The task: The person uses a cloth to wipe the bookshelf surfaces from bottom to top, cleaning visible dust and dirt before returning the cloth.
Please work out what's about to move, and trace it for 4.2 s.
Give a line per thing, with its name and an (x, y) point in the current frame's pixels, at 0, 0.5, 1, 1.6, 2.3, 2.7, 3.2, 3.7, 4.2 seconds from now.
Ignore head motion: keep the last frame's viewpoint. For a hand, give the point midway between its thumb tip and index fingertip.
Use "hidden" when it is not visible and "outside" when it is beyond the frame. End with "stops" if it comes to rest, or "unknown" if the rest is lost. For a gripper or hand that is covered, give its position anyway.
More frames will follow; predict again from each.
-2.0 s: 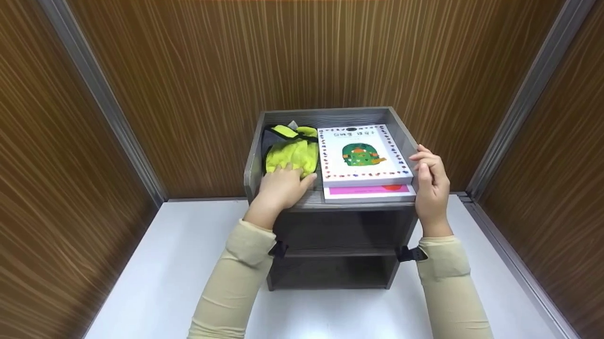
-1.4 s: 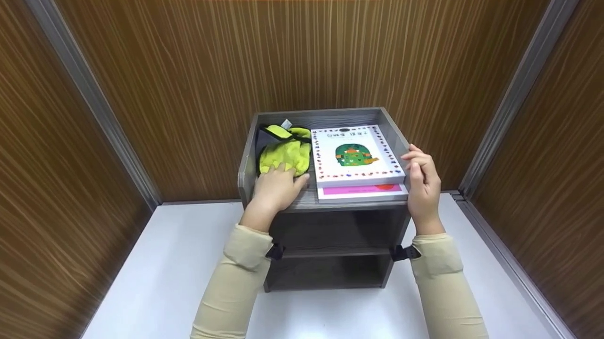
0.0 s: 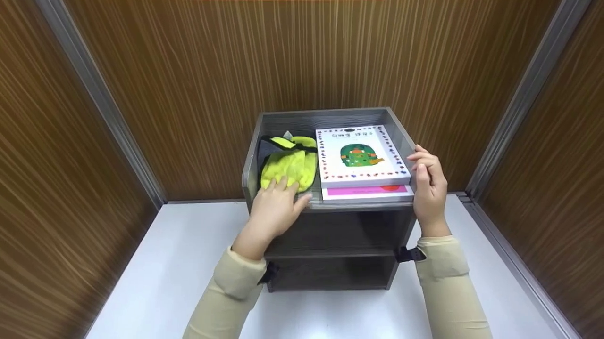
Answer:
yellow-green and dark gray cloth: (287, 163) (287, 151) (287, 156) (286, 173) (290, 178) (286, 175) (287, 157) (287, 159) (286, 175)
left hand: (309, 187) (311, 172) (309, 181) (305, 206) (328, 214) (315, 205) (311, 178) (308, 184) (306, 208)

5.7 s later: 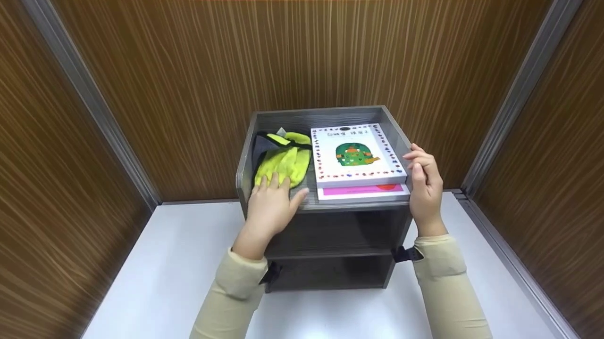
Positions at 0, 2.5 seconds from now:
yellow-green and dark gray cloth: (281, 158) (259, 151)
left hand: (303, 182) (261, 149)

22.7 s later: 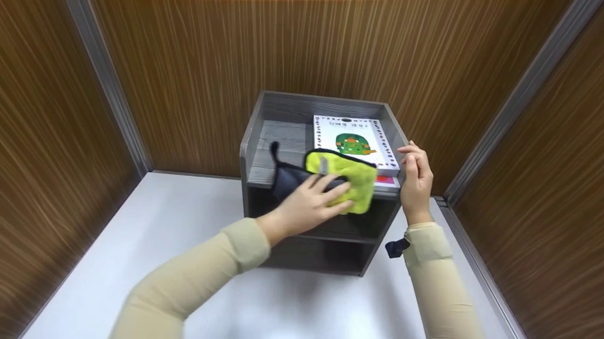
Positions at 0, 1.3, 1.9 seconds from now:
yellow-green and dark gray cloth: (327, 179) (334, 180) (362, 183)
left hand: (350, 201) (353, 205) (384, 205)

